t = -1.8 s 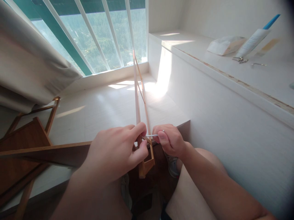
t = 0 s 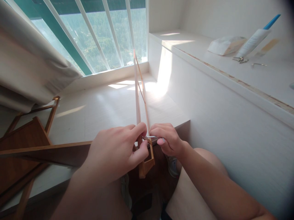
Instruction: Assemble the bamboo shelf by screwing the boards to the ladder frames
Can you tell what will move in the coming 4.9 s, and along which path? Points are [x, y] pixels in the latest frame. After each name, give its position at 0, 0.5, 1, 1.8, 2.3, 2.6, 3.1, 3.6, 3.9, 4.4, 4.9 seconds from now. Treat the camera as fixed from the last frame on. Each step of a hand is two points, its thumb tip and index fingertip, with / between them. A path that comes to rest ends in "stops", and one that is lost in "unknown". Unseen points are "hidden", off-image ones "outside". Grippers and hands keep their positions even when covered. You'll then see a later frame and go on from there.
silver hex key: [154, 137] [154, 138] [154, 138] [154, 137] [153, 137] [162, 128] [154, 136] [153, 137] [156, 135] [158, 144] [153, 142]
bamboo ladder frame: [142, 113] [143, 113] [142, 113] [143, 114] [143, 114] [143, 114] [143, 113] [138, 116] [138, 117] [136, 120] [136, 121]
bamboo shelf board: [83, 151] [83, 151] [83, 151] [82, 151] [82, 151] [83, 151] [83, 152] [80, 156] [80, 159] [76, 171] [72, 170]
left hand: [143, 141]/[140, 140] [142, 141]/[140, 140] [143, 142]/[140, 140] [144, 142]/[140, 141] [144, 141]/[141, 140] [143, 141]/[141, 140] [144, 142]/[141, 139] [149, 146]/[144, 138] [147, 146]/[147, 135] [146, 148]/[146, 138] [144, 148]/[143, 138]
right hand: [158, 145]/[151, 142] [158, 146]/[149, 142] [156, 143]/[153, 142] [156, 143]/[154, 141] [155, 145]/[156, 143] [167, 129]/[165, 135] [156, 140]/[157, 144] [158, 140]/[156, 143] [161, 134]/[162, 143] [164, 142]/[165, 155] [157, 141]/[161, 152]

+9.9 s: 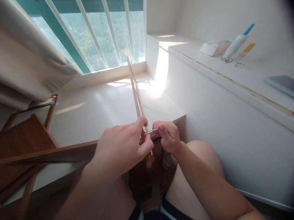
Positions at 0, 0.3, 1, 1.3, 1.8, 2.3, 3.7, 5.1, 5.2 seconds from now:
silver hex key: [153, 130] [154, 131] [154, 130] [156, 128] [155, 129] [145, 132] [147, 130] [154, 124] [152, 127]
bamboo ladder frame: [139, 110] [139, 110] [140, 110] [140, 109] [140, 110] [134, 110] stops
bamboo shelf board: [87, 151] [87, 151] [88, 150] [88, 150] [88, 149] [83, 153] [79, 153] [80, 153] [80, 152]
left hand: [145, 135]/[143, 130] [145, 135]/[143, 129] [146, 135]/[144, 128] [146, 135]/[144, 128] [146, 135]/[144, 128] [143, 132]/[140, 131] [140, 134]/[138, 132] stops
right hand: [159, 125]/[161, 138] [158, 124]/[162, 139] [155, 119]/[168, 136] [162, 121]/[169, 136] [161, 127]/[162, 138] [146, 127]/[142, 136] [152, 130]/[155, 136] [159, 115]/[168, 133] [158, 120]/[164, 136]

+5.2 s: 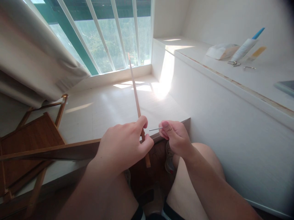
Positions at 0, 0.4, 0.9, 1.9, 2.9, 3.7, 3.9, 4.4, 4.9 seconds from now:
silver hex key: [158, 129] [152, 131] stops
right hand: [164, 121]/[169, 138] [157, 127]/[162, 139] [158, 130]/[160, 139] [158, 126]/[161, 141] [157, 120]/[166, 140] [157, 128]/[160, 139] [157, 129]/[158, 138] [157, 128]/[162, 140] [158, 124]/[164, 140]

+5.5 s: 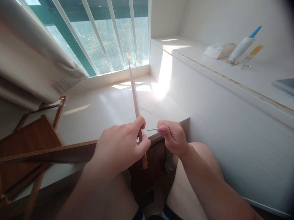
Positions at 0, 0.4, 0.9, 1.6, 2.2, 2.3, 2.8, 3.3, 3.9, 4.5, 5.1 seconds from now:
right hand: [160, 126]/[164, 138] [155, 129]/[159, 139] [155, 129]/[161, 140] [154, 132]/[156, 139] [158, 127]/[160, 142] [158, 127]/[158, 140] [153, 132]/[147, 129] [155, 134]/[152, 136] [157, 131]/[153, 138] [156, 129]/[156, 141] [159, 129]/[152, 140]

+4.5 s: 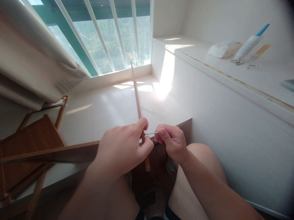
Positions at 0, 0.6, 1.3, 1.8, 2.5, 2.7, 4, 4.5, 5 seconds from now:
silver hex key: [154, 133] [155, 133] [155, 133] [154, 133] [162, 127] [155, 133] stops
right hand: [159, 130]/[159, 143] [162, 130]/[155, 142] [161, 129]/[163, 143] [162, 128]/[165, 143] [170, 124]/[169, 138] [162, 130]/[162, 142] [159, 134]/[158, 140] [161, 136]/[155, 139] [161, 131]/[160, 144]

